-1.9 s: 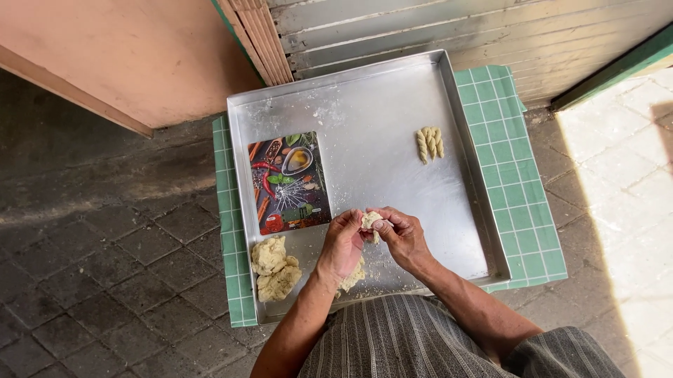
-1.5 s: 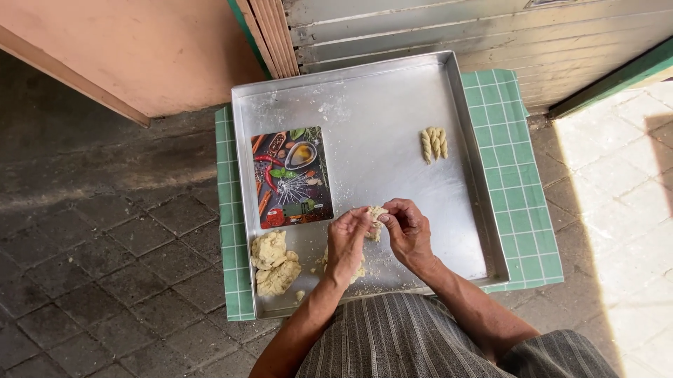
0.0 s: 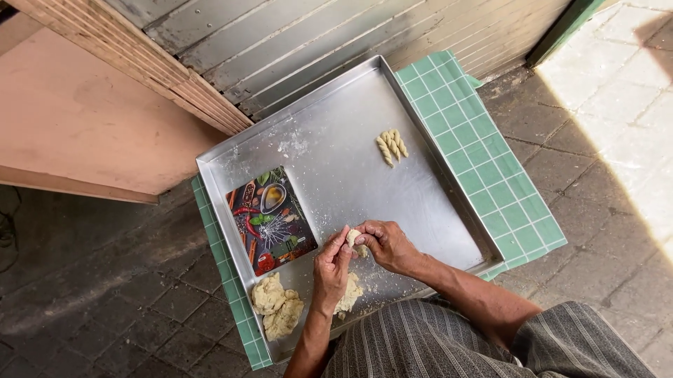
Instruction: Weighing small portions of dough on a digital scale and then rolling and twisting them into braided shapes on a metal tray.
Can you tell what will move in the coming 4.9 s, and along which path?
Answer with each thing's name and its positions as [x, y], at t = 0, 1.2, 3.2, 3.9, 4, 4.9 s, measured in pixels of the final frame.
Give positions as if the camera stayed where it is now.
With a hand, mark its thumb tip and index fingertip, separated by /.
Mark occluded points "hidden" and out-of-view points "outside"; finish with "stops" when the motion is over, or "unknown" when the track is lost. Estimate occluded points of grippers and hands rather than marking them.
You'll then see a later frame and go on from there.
left hand: [347, 248]/[348, 230] [328, 234]/[351, 236] [313, 297]/[302, 233] [265, 311]/[277, 241] [260, 307]/[268, 237] [278, 334]/[276, 268]
right hand: [353, 238]/[356, 242] [345, 237]/[343, 227] [319, 271]/[314, 203] [321, 306]/[316, 231] [322, 316]/[317, 242] [310, 314]/[289, 235]

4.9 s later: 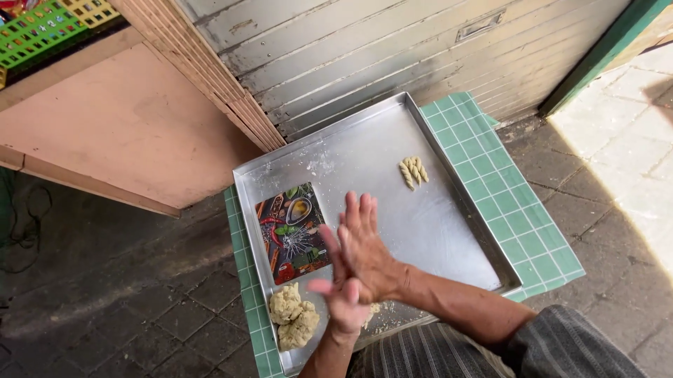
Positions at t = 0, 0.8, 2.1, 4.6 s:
left hand: [320, 297]/[325, 235] [299, 274]/[321, 220] [314, 313]/[307, 247] [312, 270]/[314, 212]
right hand: [342, 294]/[330, 218] [362, 305]/[333, 232] [337, 302]/[322, 228] [337, 304]/[307, 232]

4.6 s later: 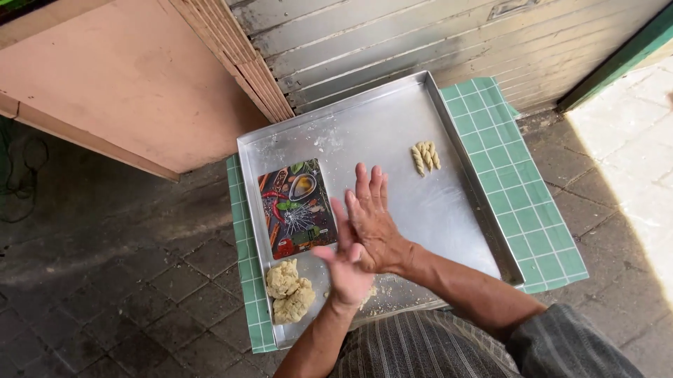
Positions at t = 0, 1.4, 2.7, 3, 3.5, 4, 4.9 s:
left hand: [320, 253]/[326, 193] [305, 249]/[328, 191] [336, 316]/[328, 246] [322, 265]/[313, 203] [286, 258]/[301, 195] [328, 312]/[317, 250] [321, 285]/[313, 216]
right hand: [345, 291]/[321, 214] [343, 290]/[316, 219] [337, 322]/[314, 245] [341, 333]/[314, 257] [332, 256]/[322, 188] [346, 287]/[332, 214] [348, 271]/[332, 195]

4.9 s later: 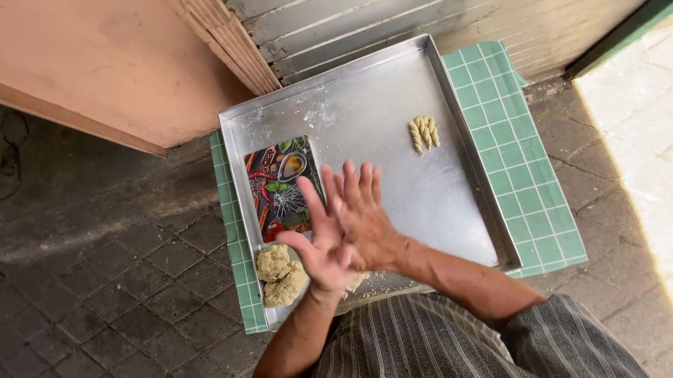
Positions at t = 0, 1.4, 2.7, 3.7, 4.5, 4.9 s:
left hand: [305, 294]/[293, 220] [286, 256]/[308, 197] [264, 241]/[290, 175] [288, 243]/[306, 172] [268, 238]/[291, 177] [279, 240]/[303, 180]
right hand: [338, 270]/[318, 188] [329, 299]/[316, 238] [336, 285]/[315, 208] [319, 307]/[303, 236] [310, 258]/[300, 189] [329, 262]/[311, 193]

